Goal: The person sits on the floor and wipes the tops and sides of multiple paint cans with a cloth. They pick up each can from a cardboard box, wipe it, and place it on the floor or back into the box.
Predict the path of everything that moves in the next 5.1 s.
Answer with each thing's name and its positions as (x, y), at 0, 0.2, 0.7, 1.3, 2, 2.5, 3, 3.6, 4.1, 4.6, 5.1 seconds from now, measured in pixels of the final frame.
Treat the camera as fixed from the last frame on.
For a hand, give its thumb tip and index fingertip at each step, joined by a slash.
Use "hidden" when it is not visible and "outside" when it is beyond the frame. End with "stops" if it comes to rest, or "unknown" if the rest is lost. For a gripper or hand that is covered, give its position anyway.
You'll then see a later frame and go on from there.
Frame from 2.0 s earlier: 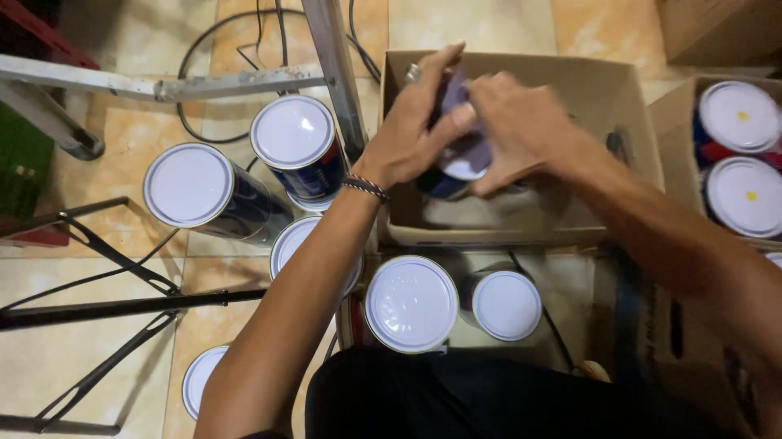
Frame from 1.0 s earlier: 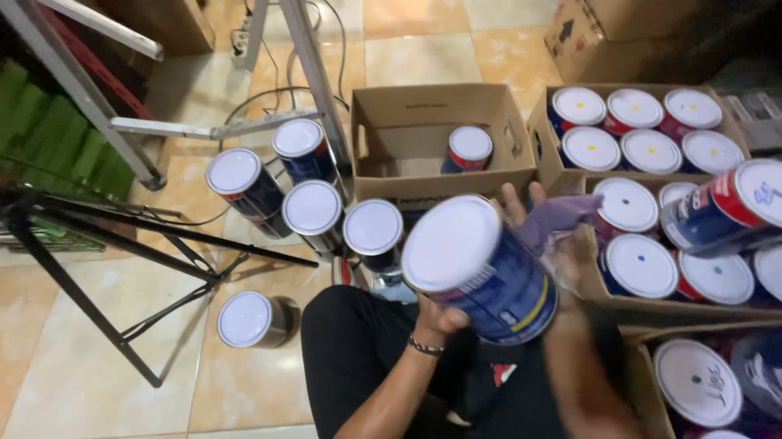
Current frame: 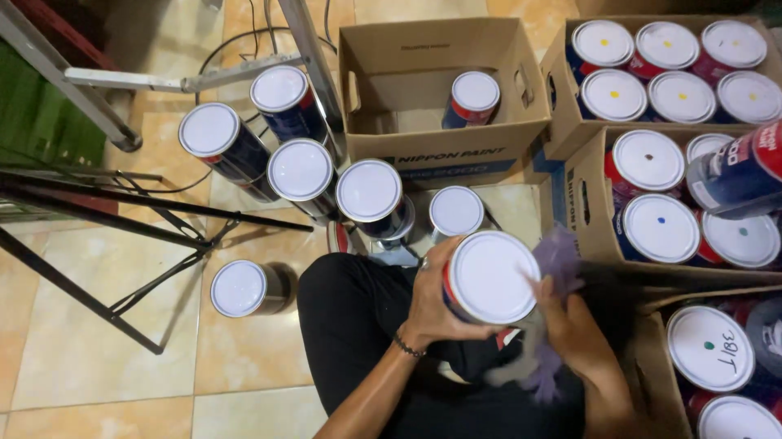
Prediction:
purple cloth: (550, 299) (553, 265) (518, 197) (551, 175) (556, 40) (458, 93) (461, 67) (460, 246) (535, 200) (475, 274) (427, 320)
blue paint can with yellow stripe: (489, 278) (501, 237) (471, 198) (516, 188) (510, 196) stops
blue and red paint can: (472, 99) (472, 99) (472, 99) (472, 99) (472, 99) (456, 119) (454, 101) (502, 194) (471, 258) (427, 230) (478, 250)
left hand: (500, 321)/(466, 235) (508, 280)/(471, 202) (470, 206)/(445, 177) (514, 195)/(492, 194) (476, 111)/(476, 92) (470, 134)/(468, 118) (485, 148)/(469, 129) (521, 263)/(489, 188) (478, 303)/(440, 214) (450, 284)/(410, 221) (470, 306)/(451, 236)
right hand: (541, 280)/(516, 270) (519, 232)/(526, 244) (493, 189)/(503, 212) (539, 182)/(539, 195) (522, 70)/(530, 57) (449, 131)/(479, 84) (460, 111)/(487, 57) (459, 277)/(461, 177) (508, 230)/(499, 193) (475, 304)/(461, 292) (458, 319)/(421, 288)

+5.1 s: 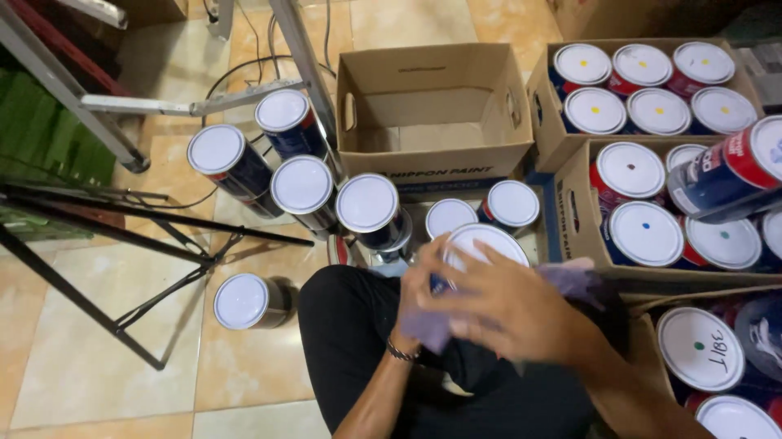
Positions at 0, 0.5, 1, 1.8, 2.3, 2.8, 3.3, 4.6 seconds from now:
purple cloth: (430, 324) (518, 241) (610, 244) (467, 302) (485, 336) (458, 324) stops
blue and red paint can: (479, 256) (448, 282) (453, 237) (428, 238) (402, 243) (394, 237) (404, 74) (362, 121)
left hand: (472, 311)/(452, 243) (403, 298)/(444, 239) (462, 292)/(425, 199) (434, 293)/(400, 226) (415, 295)/(375, 227) (413, 288)/(368, 214) (379, 55)/(372, 51) (408, 81)/(400, 73)
right hand: (460, 322)/(424, 292) (502, 242)/(470, 214) (594, 287)/(565, 259) (477, 301)/(472, 291) (451, 278)/(444, 257) (450, 253)/(448, 247) (416, 44)/(419, 41) (445, 90)/(439, 87)

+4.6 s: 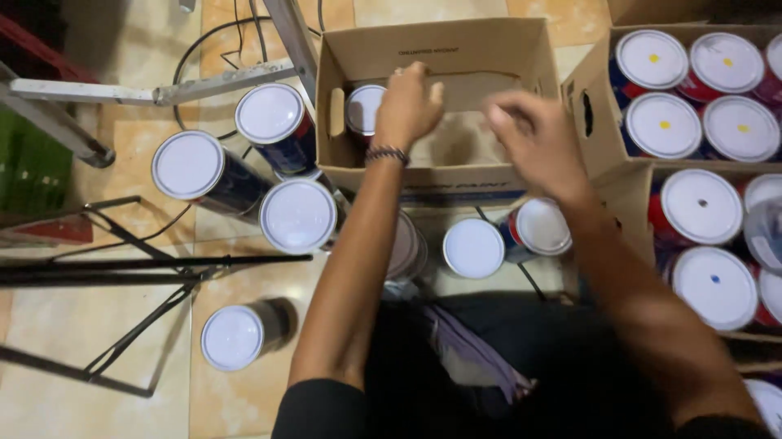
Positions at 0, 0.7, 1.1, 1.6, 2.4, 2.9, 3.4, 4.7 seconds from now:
blue paint can with yellow stripe: (538, 229) (538, 229) (538, 229) (538, 229) (538, 229) (542, 236) (607, 129) (494, 108)
blue and red paint can: (473, 248) (491, 265) (573, 183) (437, 94) (437, 110) stops
left hand: (438, 90)/(426, 78) (488, 257)/(467, 240) (534, 162)/(509, 130) (420, 90)/(423, 99) (558, 138)/(554, 135) (540, 236)/(517, 219) (611, 119)/(544, 119) (472, 126)/(463, 120)
right hand: (492, 119)/(483, 112) (503, 269)/(504, 270) (592, 190)/(613, 231) (448, 79)/(454, 106) (592, 163)/(587, 188) (557, 229)/(563, 234) (672, 124)/(673, 134) (507, 119)/(493, 129)

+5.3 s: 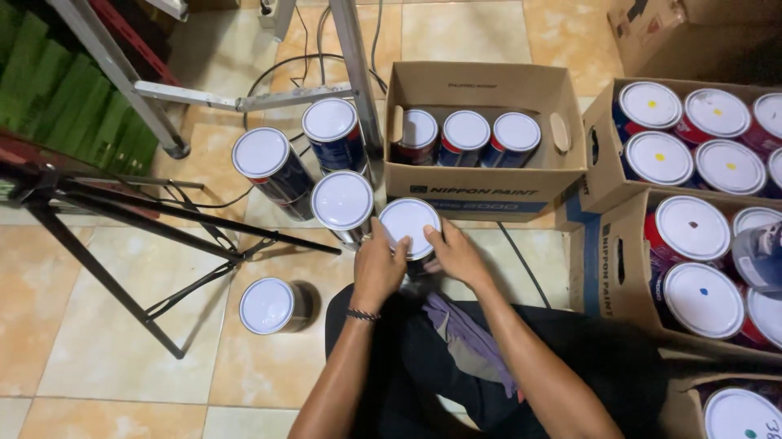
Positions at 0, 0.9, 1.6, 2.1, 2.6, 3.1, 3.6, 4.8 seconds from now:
blue and red paint can: (409, 232) (431, 143) (406, 143) stops
blue and red paint can: (426, 242) (426, 242) (426, 242) (435, 244) (490, 87) (458, 137) (456, 145) (456, 145)
blue and red paint can: (343, 205) (343, 205) (343, 205) (343, 205) (343, 205) (343, 205) (343, 205) (520, 121)
left hand: (408, 241)/(371, 219) (420, 143)/(409, 147) (429, 176)/(419, 185) (431, 236)/(413, 243) (479, 75)/(455, 90) (451, 145)/(436, 152) (371, 124)/(365, 125) (509, 118)/(491, 120)
right hand: (427, 227)/(432, 220) (447, 134)/(452, 140) (479, 160)/(469, 157) (444, 235)/(449, 233) (508, 82)/(511, 65) (473, 146)/(473, 146) (433, 141)/(424, 140) (533, 117)/(545, 129)

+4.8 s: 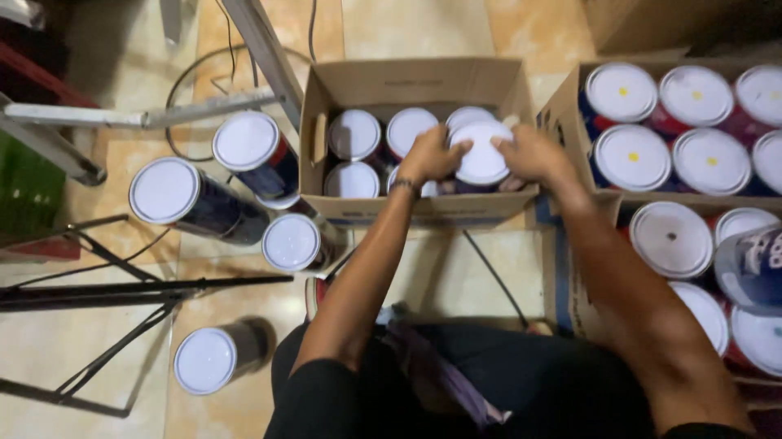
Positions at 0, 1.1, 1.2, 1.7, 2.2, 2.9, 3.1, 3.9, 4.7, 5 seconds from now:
blue and red paint can: (480, 156) (467, 193) stops
blue and red paint can: (297, 243) (297, 243) (308, 258) (285, 241) (363, 108) (344, 124) (334, 124) stops
blue and red paint can: (216, 357) (216, 357) (216, 357) (216, 357) (216, 357) (216, 357) (216, 357) (221, 338) (386, 119) (429, 95)
left hand: (467, 153)/(449, 153) (280, 265)/(270, 261) (289, 256)/(276, 258) (236, 249)/(236, 239) (343, 96)/(335, 104) (333, 144)/(328, 125) (288, 186)/(290, 169) (204, 345)/(199, 345) (359, 113)/(343, 122) (407, 84)/(396, 87)
right hand: (492, 157)/(508, 166) (322, 262)/(335, 252) (311, 261)/(328, 253) (308, 230)/(322, 204) (384, 93)/(381, 90) (376, 115)/(383, 140) (373, 124)/(378, 115) (228, 332)/(245, 305) (402, 105)/(428, 104) (444, 77)/(459, 81)

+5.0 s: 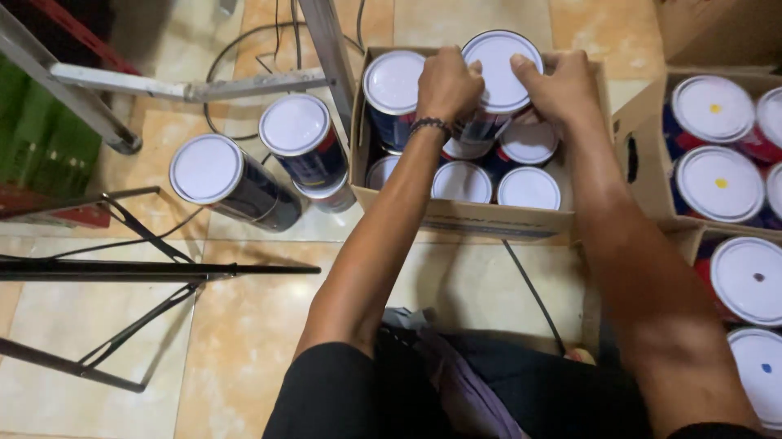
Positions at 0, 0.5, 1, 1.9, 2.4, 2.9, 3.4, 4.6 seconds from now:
blue and red paint can: (496, 83) (466, 111) stops
blue and red paint can: (302, 138) (302, 138) (299, 137) (551, 105) (536, 97) (547, 118) stops
blue and red paint can: (217, 176) (217, 176) (217, 176) (217, 176) (217, 176) (232, 183) (238, 170) (404, 164)
left hand: (474, 69)/(460, 72) (445, 106)/(436, 102) (291, 129)/(275, 140) (536, 93)/(521, 93) (551, 113)/(537, 108) (209, 159)/(182, 154) (210, 151)/(194, 165) (355, 152)/(353, 160)
right hand: (517, 65)/(530, 71) (501, 72)/(508, 56) (308, 124)/(330, 125) (604, 90)/(608, 82) (563, 103)/(559, 94) (260, 173)/(278, 155) (258, 167)/(277, 168) (418, 157)/(427, 167)

